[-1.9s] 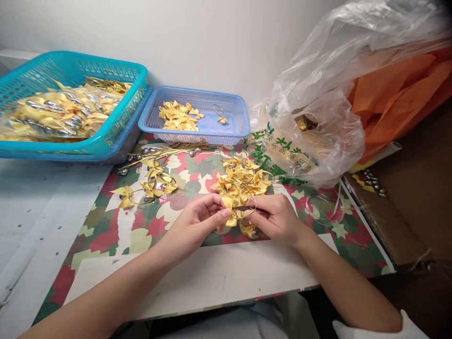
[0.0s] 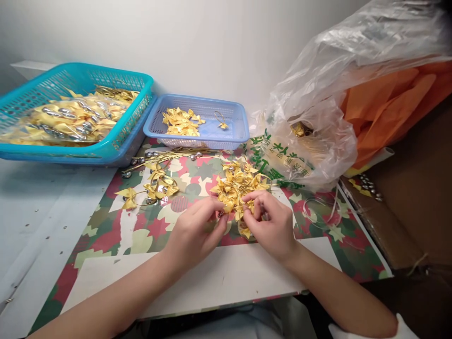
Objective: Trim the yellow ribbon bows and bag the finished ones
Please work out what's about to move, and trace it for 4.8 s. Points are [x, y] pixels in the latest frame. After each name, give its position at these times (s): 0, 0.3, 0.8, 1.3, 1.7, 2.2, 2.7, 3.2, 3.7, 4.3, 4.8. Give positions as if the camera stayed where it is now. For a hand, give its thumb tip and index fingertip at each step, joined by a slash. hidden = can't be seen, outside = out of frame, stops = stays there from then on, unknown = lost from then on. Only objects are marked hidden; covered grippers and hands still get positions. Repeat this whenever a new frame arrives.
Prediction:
dark thread snips: [264, 215] [282, 189] [273, 200] [268, 203] [283, 196] [279, 212] [284, 207] [289, 200] [287, 198] [261, 223] [238, 214]
left hand: [224, 216]/[225, 218] [222, 203]/[215, 200] [223, 209]/[216, 204] [221, 216]/[221, 214] [222, 205]/[211, 202] [229, 211]/[222, 211] [225, 211]/[223, 215] [223, 210]/[223, 212] [223, 213]/[224, 219] [226, 209]/[224, 210] [227, 207]/[226, 205]
right hand: [247, 209]/[252, 213] [255, 198]/[272, 201] [240, 210]/[266, 212] [246, 207]/[264, 213] [251, 208]/[273, 212] [238, 220]/[267, 223] [243, 213]/[271, 220] [251, 207]/[276, 213] [252, 198]/[275, 211] [258, 234]/[252, 228] [236, 217]/[241, 214]

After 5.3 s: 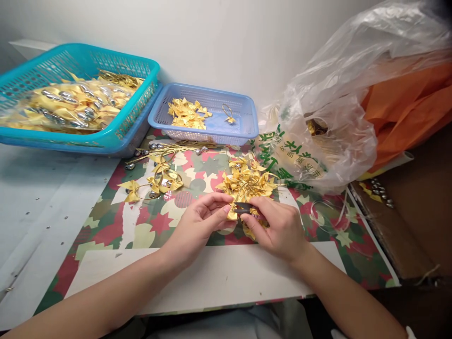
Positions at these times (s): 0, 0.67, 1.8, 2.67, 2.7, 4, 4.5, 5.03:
dark thread snips: [246, 209] [246, 212] [282, 196] hidden hidden [285, 194] [258, 198] [275, 211]
yellow ribbon bow with bell: [232, 210] [232, 210] [157, 164] hidden hidden hidden hidden hidden
yellow ribbon bow with bell: hidden hidden hidden [221, 191] [220, 191] [161, 163] stops
yellow ribbon bow with bell: hidden hidden hidden hidden hidden [243, 205] [222, 194] [224, 196]
left hand: [236, 205]/[233, 202] [235, 205]/[233, 203] [202, 190]/[209, 187] [214, 182]/[214, 192] [213, 180]/[214, 191] [242, 220]/[245, 201] [223, 195]/[221, 201] [225, 196]/[223, 201]
right hand: [244, 212]/[247, 211] [246, 212]/[249, 215] [266, 194]/[273, 193] [257, 215]/[238, 205] [257, 215]/[239, 205] [255, 200]/[273, 204] [250, 202]/[246, 197] [249, 208]/[265, 210]

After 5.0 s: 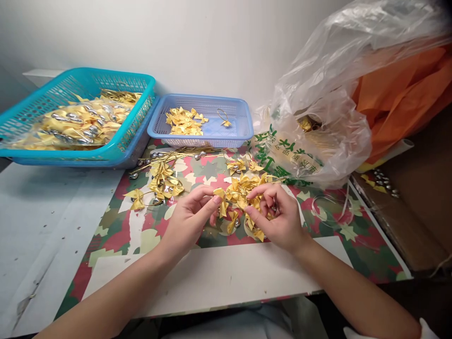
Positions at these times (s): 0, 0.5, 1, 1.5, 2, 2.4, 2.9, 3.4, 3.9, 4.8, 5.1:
dark thread snips: [273, 209] [265, 214] [274, 209] [270, 211] [247, 214] [244, 212] [243, 213] [248, 209] [257, 214] [260, 220] [259, 220]
yellow ribbon bow with bell: [222, 198] [231, 209] [233, 211] [230, 216] stops
left hand: [223, 197]/[222, 202] [236, 217]/[225, 200] [236, 211]/[230, 198] [236, 211]/[224, 218] [220, 219]/[224, 224] [222, 216]/[227, 225] [223, 215]/[229, 225] [223, 215]/[225, 220] stops
right hand: [247, 208]/[262, 208] [235, 224]/[256, 220] [244, 211]/[266, 215] [243, 213]/[252, 214] [245, 221]/[250, 213] [244, 216]/[249, 213] [245, 217]/[246, 217] [247, 212]/[253, 214] [244, 217]/[253, 219] [238, 214]/[248, 221] [238, 215]/[247, 222]

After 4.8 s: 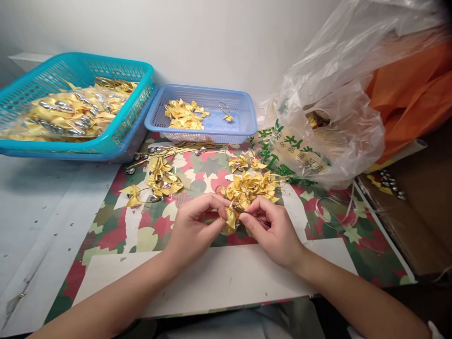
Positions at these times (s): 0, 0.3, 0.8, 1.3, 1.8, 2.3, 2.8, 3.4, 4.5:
dark thread snips: [262, 221] [261, 221] [262, 221] [272, 209] [263, 204] [275, 195] [267, 195] [260, 194] [262, 212]
yellow ribbon bow with bell: [232, 218] [232, 218] [233, 218] [229, 216] [226, 218] [232, 201] [238, 198] [237, 189] [227, 214]
left hand: [224, 217]/[225, 223] [224, 215]/[225, 223] [221, 215]/[226, 225] [226, 212]/[221, 214] [224, 200]/[219, 216] [220, 199]/[226, 200] [226, 199]/[231, 201] [222, 195]/[223, 164] [217, 192]/[214, 210]
right hand: [240, 214]/[250, 222] [240, 215]/[249, 222] [240, 212]/[248, 223] [252, 200]/[258, 208] [246, 205]/[248, 204] [257, 193]/[257, 196] [252, 198]/[255, 199] [247, 197]/[249, 200] [236, 214]/[237, 204]

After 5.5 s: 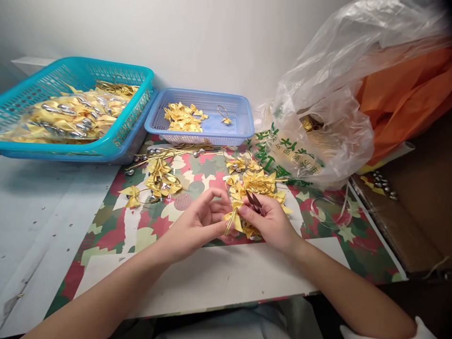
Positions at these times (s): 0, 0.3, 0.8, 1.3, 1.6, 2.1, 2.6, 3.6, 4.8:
dark thread snips: [255, 203] [265, 199] [249, 213] [262, 207] [247, 214] [245, 212] [244, 212] hidden hidden
yellow ribbon bow with bell: [234, 218] [230, 213] [233, 213] [230, 209] [233, 215] [232, 213] [233, 213] [207, 187] [157, 176]
left hand: [238, 223]/[229, 207] [233, 213]/[229, 203] [234, 221]/[240, 201] [231, 213]/[235, 194] [235, 221]/[240, 202] [232, 219]/[238, 202] [230, 217]/[235, 202] [201, 192]/[204, 180] [225, 212]/[230, 207]
right hand: [236, 205]/[240, 215] [258, 205]/[254, 201] [245, 218]/[244, 213] [254, 214]/[251, 209] [245, 218]/[244, 214] [243, 214]/[246, 212] [245, 213]/[248, 214] unknown

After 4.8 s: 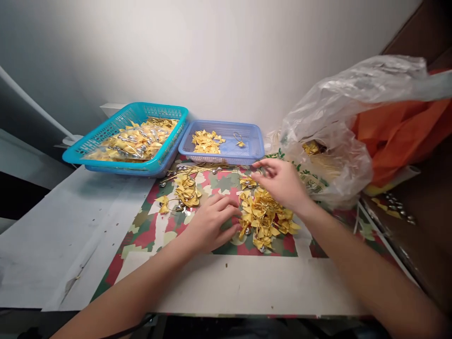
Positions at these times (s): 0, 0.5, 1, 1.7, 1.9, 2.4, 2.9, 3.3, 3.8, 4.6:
dark thread snips: hidden [251, 168] [254, 197] [263, 202] [266, 210] [250, 212] [252, 212] [253, 212] [255, 208] [255, 213]
yellow ribbon bow with bell: [247, 182] [233, 191] [240, 213] [239, 210] stops
left hand: [239, 222]/[243, 218] [230, 198]/[229, 187] [240, 207]/[237, 211] [236, 208]/[234, 202] [235, 206]/[230, 200] [240, 212]/[232, 205] [241, 212]/[233, 204] [240, 212]/[232, 204] [238, 209]/[227, 204] [240, 219]/[236, 204]
right hand: [248, 175]/[250, 168] [231, 177]/[238, 181] [240, 204]/[244, 213] [262, 207]/[255, 203] [258, 218]/[259, 218] [246, 216]/[249, 215] [246, 214]/[253, 223] [245, 213]/[255, 222] [249, 211]/[257, 216] [250, 217]/[255, 215]

